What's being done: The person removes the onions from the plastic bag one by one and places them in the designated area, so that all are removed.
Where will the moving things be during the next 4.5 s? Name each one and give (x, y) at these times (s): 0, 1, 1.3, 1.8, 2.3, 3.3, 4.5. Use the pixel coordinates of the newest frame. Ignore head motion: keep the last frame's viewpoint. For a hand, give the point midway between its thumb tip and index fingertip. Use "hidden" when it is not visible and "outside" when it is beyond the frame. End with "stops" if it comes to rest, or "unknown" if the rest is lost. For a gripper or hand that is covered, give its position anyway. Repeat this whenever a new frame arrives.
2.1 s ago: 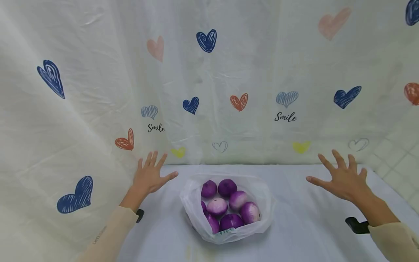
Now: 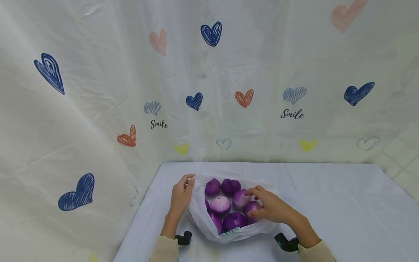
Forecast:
purple onion: (252, 211) (252, 208) (255, 200) (264, 185) (276, 177) (288, 178) (294, 186)
right hand: (252, 205) (254, 208) (259, 199) (271, 185) (283, 176) (296, 175) (302, 185)

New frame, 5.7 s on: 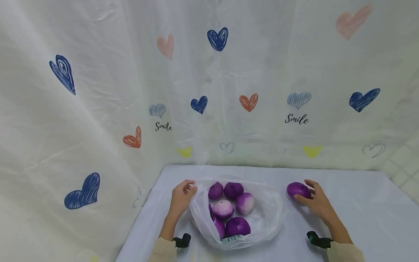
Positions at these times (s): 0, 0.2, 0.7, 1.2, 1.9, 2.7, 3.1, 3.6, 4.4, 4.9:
right hand: (307, 188) (308, 184) (298, 174) (278, 180) (251, 201) (244, 217) (243, 223) (244, 229) (243, 232) (245, 227)

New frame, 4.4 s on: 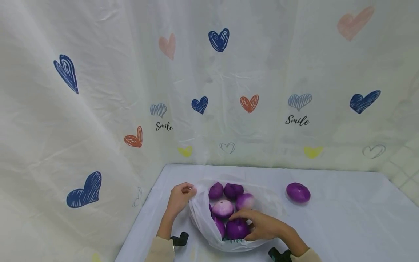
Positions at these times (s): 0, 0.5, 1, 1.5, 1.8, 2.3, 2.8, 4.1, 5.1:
dark purple onion: (238, 229) (239, 225) (243, 214) (252, 202) (263, 192) (278, 183) (296, 183) (322, 185) (321, 188)
right hand: (243, 232) (245, 227) (249, 215) (260, 203) (270, 193) (285, 184) (301, 185) (326, 184) (326, 186)

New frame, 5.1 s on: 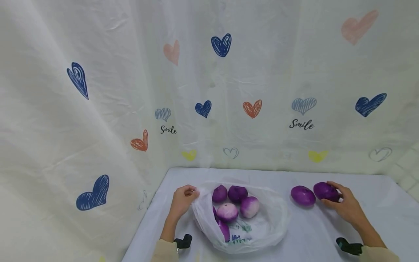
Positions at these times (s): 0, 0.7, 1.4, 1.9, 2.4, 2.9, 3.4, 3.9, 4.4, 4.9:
right hand: (332, 190) (330, 193) (333, 188) (311, 184) (281, 193) (256, 206) (250, 207) (248, 207) (251, 211) (251, 213)

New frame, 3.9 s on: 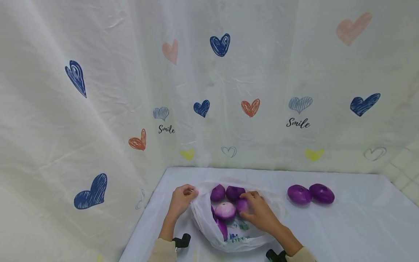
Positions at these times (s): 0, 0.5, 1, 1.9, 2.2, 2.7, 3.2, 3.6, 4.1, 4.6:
purple onion with a pale patch: (244, 207) (246, 209) (246, 212) (249, 207) (252, 204) (265, 195) (279, 187) (289, 183) (304, 182) (320, 183)
right hand: (246, 206) (249, 210) (249, 212) (251, 210) (255, 207) (268, 197) (283, 188) (292, 184) (307, 183) (324, 182)

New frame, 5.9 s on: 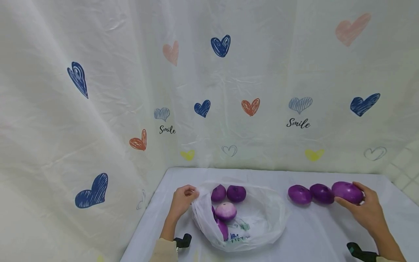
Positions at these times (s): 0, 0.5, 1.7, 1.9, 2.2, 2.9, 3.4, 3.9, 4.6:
right hand: (354, 189) (360, 192) (356, 194) (357, 195) (358, 195) (340, 180) (285, 189) (246, 206) (232, 211)

